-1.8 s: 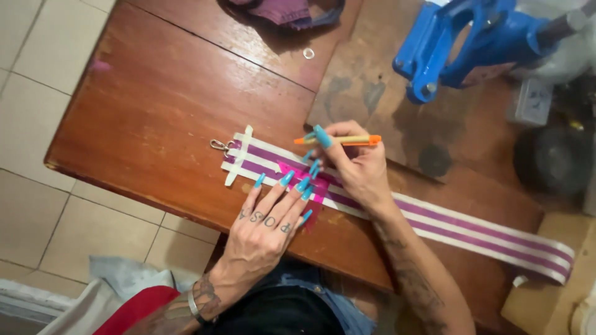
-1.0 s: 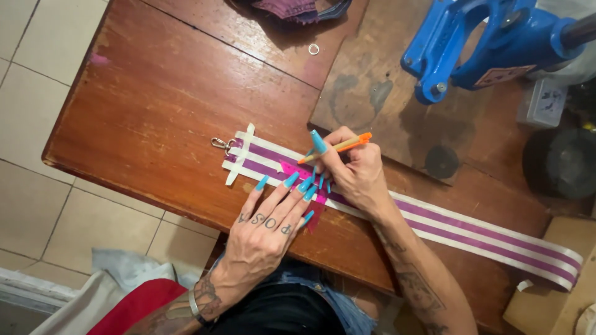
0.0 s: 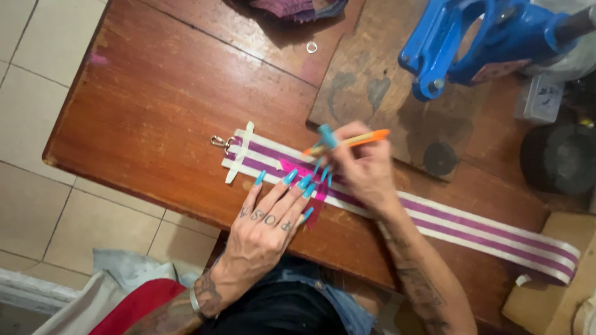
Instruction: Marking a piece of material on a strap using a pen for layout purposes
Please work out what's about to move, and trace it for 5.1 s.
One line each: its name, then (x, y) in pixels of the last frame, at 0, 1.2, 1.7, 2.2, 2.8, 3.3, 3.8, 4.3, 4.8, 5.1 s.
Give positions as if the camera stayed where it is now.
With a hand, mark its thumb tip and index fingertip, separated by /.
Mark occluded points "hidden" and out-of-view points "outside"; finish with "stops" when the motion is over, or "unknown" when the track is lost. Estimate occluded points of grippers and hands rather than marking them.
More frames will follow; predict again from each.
orange and tan pen: (346, 143) (305, 215) (302, 210) stops
pink triangular ruler: (308, 188) (271, 181) (270, 176) stops
left hand: (303, 216)/(309, 195) (262, 209)/(269, 188) (261, 204)/(267, 184) stops
right hand: (330, 141)/(330, 144) (282, 229)/(283, 198) stops

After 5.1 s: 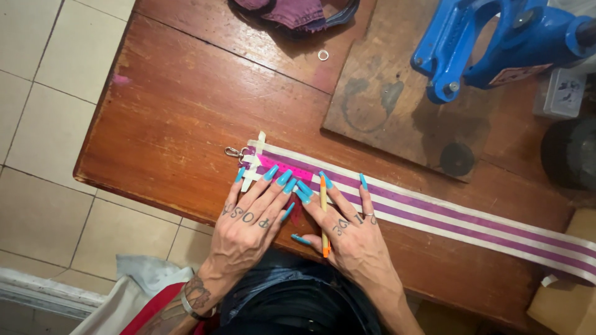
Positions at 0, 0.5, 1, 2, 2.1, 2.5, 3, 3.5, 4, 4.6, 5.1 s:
orange and tan pen: (324, 217) (325, 217) (370, 190) (329, 151) (328, 151) (328, 151) (322, 141) (312, 144) (312, 144) (299, 139) (296, 139)
pink triangular ruler: (292, 183) (291, 183) (280, 187) (275, 184) stops
right hand: (300, 234)/(304, 202) (300, 235)/(305, 202) (360, 184)/(345, 161) (316, 145)/(314, 153) (315, 146)/(313, 156) (315, 145)/(313, 155) (306, 134)/(304, 141) (296, 138)/(294, 157) (296, 137)/(296, 155) (280, 134)/(278, 153) (279, 136)/(280, 152)

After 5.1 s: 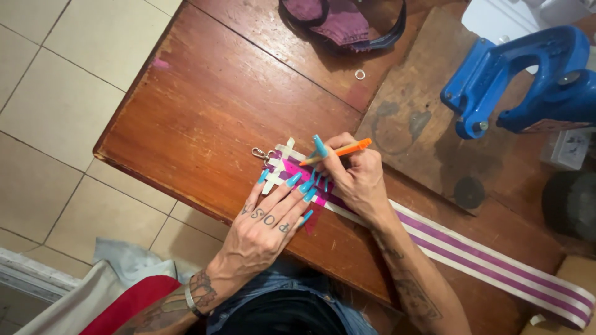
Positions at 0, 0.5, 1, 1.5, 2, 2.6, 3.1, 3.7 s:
orange and tan pen: (335, 153) (345, 148) (329, 150) (329, 150) (327, 150) (427, 226) (398, 250) (432, 283)
pink triangular ruler: (306, 193) (307, 192) (308, 194) (308, 194) (308, 194) (303, 220) (300, 244) (314, 302)
left hand: (302, 220)/(308, 201) (301, 220)/(308, 202) (302, 221)/(311, 203) (302, 221)/(311, 202) (302, 221)/(311, 203) (306, 257)/(305, 230) (302, 282)/(299, 255) (295, 316)/(314, 308)
right hand: (320, 147)/(315, 163) (332, 141)/(328, 148) (315, 145)/(311, 159) (315, 146)/(311, 156) (313, 145)/(310, 153) (415, 234)/(415, 218) (372, 259)/(383, 232) (401, 282)/(422, 266)

